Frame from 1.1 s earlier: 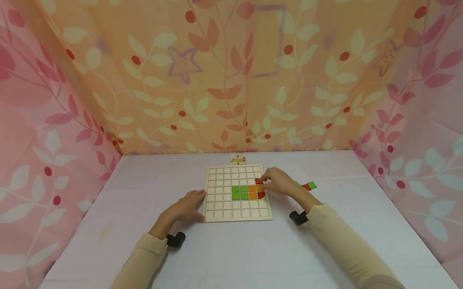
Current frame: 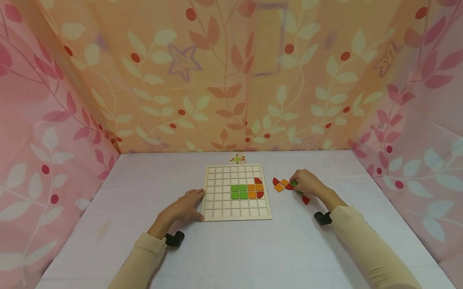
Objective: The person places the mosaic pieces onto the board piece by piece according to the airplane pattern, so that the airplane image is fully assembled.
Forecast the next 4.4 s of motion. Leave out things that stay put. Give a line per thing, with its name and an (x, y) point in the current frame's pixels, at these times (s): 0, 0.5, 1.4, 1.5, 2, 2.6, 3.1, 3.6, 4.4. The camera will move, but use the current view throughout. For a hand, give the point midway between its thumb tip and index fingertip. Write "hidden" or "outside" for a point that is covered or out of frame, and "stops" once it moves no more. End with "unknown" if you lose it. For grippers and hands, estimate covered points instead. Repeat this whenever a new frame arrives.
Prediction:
green square tile: (294, 183) (294, 182) (294, 183) (294, 182) (293, 181) (277, 177) (256, 178) (239, 182) (226, 187)
right hand: (292, 187) (294, 185) (294, 184) (294, 184) (293, 183) (275, 180) (254, 181) (237, 185) (224, 189)

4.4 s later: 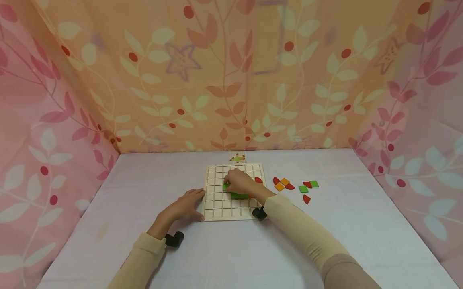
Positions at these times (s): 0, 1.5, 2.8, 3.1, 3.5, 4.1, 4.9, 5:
green square tile: (303, 189) (303, 189) (302, 188) (303, 188) (303, 188) (297, 185) (269, 182) (266, 181)
right hand: (224, 189) (241, 183) (299, 190) (301, 190) (302, 191) (295, 187) (266, 184) (263, 184)

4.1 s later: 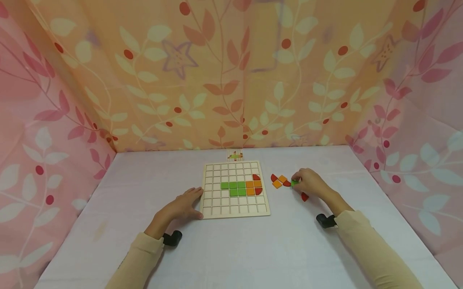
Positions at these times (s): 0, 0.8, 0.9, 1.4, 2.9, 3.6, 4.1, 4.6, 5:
green square tile: (294, 182) (266, 179) (264, 178) (253, 180) (225, 190) stops
right hand: (293, 184) (264, 181) (261, 181) (250, 182) (221, 194) (221, 195) (222, 196) (239, 185) (260, 179)

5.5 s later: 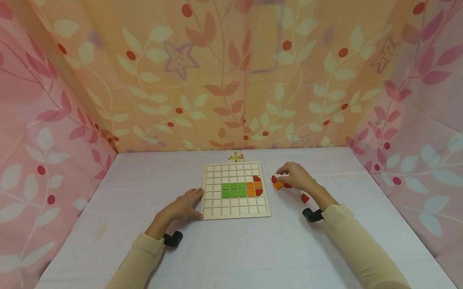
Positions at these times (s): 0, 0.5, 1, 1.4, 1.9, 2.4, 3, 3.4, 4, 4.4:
green square tile: hidden hidden hidden (313, 181) (313, 182) (313, 182) (314, 182) (312, 180) (305, 177) (298, 177)
right hand: (277, 178) (293, 177) (306, 179) (313, 183) (313, 184) (312, 184) (313, 184) (311, 182) (303, 179) (297, 178)

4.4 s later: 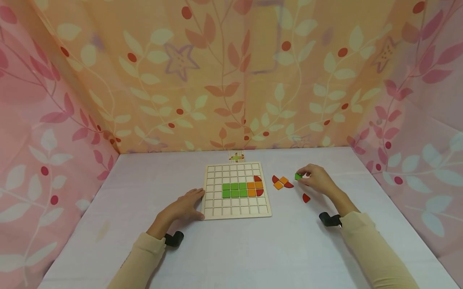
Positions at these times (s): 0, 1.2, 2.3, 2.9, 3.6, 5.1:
green square tile: (298, 177) (257, 176) (226, 188) (217, 193) stops
right hand: (298, 178) (255, 177) (223, 190) (215, 196) (215, 197) (247, 178)

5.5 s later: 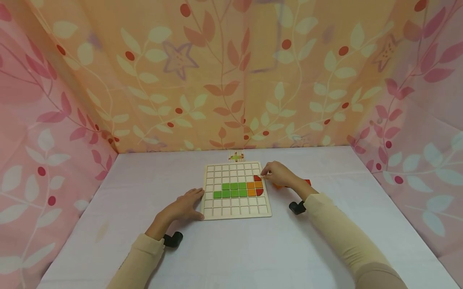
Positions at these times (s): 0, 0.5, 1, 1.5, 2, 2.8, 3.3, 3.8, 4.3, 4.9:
red quarter-circle tile: hidden (274, 178) (275, 176) (276, 175) (275, 175) (265, 171) (252, 172) (239, 175) (227, 180) (217, 186)
right hand: (262, 178) (273, 180) (274, 178) (275, 178) (275, 178) (264, 174) (251, 174) (237, 178) (225, 182) (215, 188)

